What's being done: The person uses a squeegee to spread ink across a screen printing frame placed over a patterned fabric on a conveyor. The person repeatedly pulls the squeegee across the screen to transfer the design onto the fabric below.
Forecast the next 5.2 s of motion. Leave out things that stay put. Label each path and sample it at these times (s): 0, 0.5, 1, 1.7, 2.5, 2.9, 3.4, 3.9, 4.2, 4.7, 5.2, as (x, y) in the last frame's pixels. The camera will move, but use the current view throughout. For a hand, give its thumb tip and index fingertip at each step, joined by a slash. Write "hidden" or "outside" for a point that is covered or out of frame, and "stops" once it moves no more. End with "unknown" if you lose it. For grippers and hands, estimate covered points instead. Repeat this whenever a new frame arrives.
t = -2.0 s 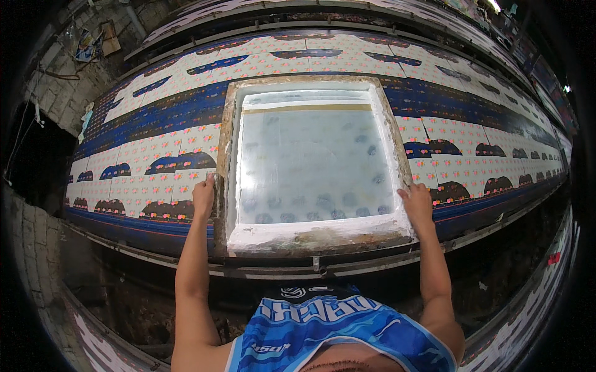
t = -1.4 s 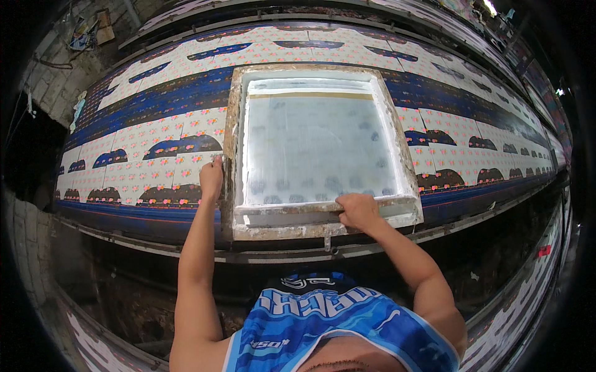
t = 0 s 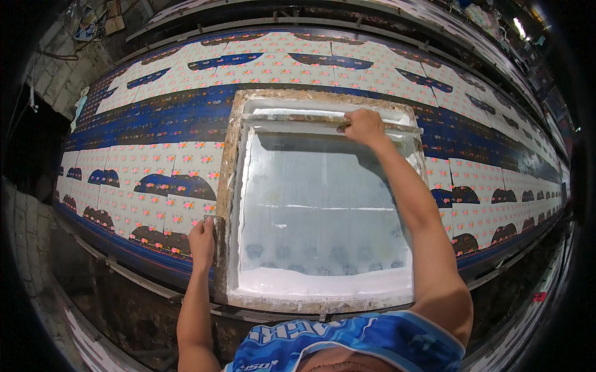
wooden screen printing frame: (322, 197) (324, 200) (326, 202) (334, 209) (339, 206) (414, 201) (471, 205) (488, 198) (487, 200) (488, 200) (483, 202)
long ink-stained squeegee: (328, 122) (330, 158) (327, 269) (326, 284) (327, 286) (389, 280) (447, 273) (470, 256) stops
left hand: (209, 218)/(208, 233) (209, 215)/(208, 231) (211, 205)/(213, 218) (206, 203)/(208, 217) (195, 198)/(196, 214) (266, 196)/(266, 204) (376, 199)/(369, 203) (429, 199)/(424, 218) (436, 209)/(431, 228) (438, 208)/(431, 226) (432, 208)/(419, 222)
right hand: (339, 132)/(349, 123) (342, 165)/(349, 158) (342, 287)/(347, 282) (426, 235)/(433, 233) (421, 236)/(429, 241) (470, 225)/(475, 231) (503, 224)/(505, 228) (509, 214)/(511, 219) (506, 217)/(507, 220) stops

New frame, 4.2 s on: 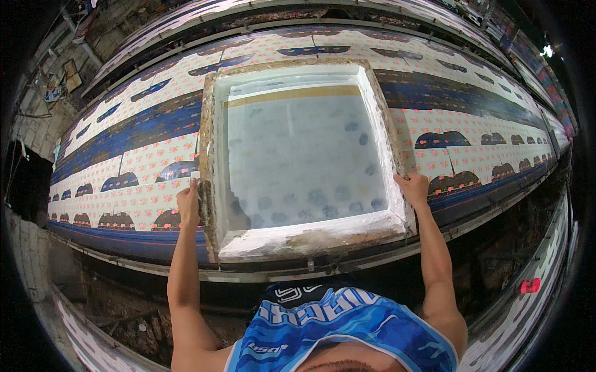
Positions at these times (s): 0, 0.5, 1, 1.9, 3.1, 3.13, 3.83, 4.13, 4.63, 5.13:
wooden screen printing frame: (302, 156) (315, 155) (315, 160) (314, 162) (309, 159) (309, 159) (312, 159) (315, 160) (319, 164) (321, 159)
long ink-stained squeegee: (313, 238) (325, 236) (325, 236) (328, 223) (304, 95) (303, 94) (322, 181) (326, 231) (326, 236) (326, 236)
left hand: (193, 178)/(195, 199) (206, 178)/(207, 198) (212, 180)/(210, 197) (219, 174)/(219, 188) (216, 190)/(215, 206) (215, 190)/(215, 206) (215, 181)/(215, 196) (215, 178)/(215, 189) (212, 179)/(213, 193) (208, 179)/(210, 197)
right hand: (395, 177)/(406, 182) (404, 177)/(416, 182) (403, 180)/(413, 183) (343, 232)/(344, 225) (307, 102)/(313, 94) (306, 101)/(312, 92) (331, 184)/(333, 177) (334, 237)/(340, 229) (407, 182)/(413, 182) (402, 181)/(412, 188)

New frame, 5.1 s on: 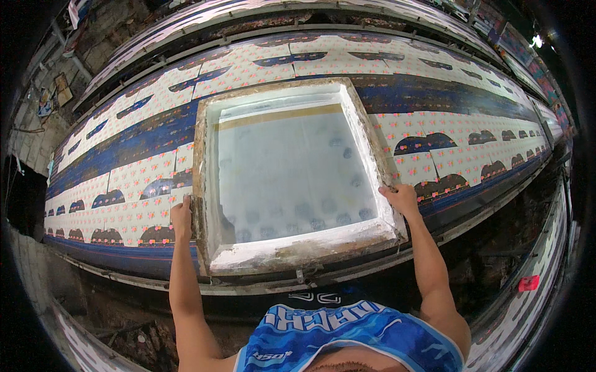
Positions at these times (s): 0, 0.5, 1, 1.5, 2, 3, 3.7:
wooden screen printing frame: (294, 172) (302, 166) (398, 147) (438, 143) (459, 139) (462, 145) (459, 145)
long ink-stained squeegee: (305, 248) (305, 246) (391, 222) (429, 213) (454, 199) (458, 200) (460, 198)
left hand: (186, 196)/(189, 213) (176, 181)/(180, 194) (264, 162)/(265, 181) (338, 145)/(336, 167) (403, 148)/(404, 167) (418, 158)/(413, 174) (426, 157)/(415, 169)
right hand: (381, 190)/(393, 196) (388, 185)/(400, 194) (458, 162)/(464, 170) (480, 162)/(486, 169) (489, 156)/(493, 161) (492, 161)/(496, 166) (493, 196)/(490, 187)

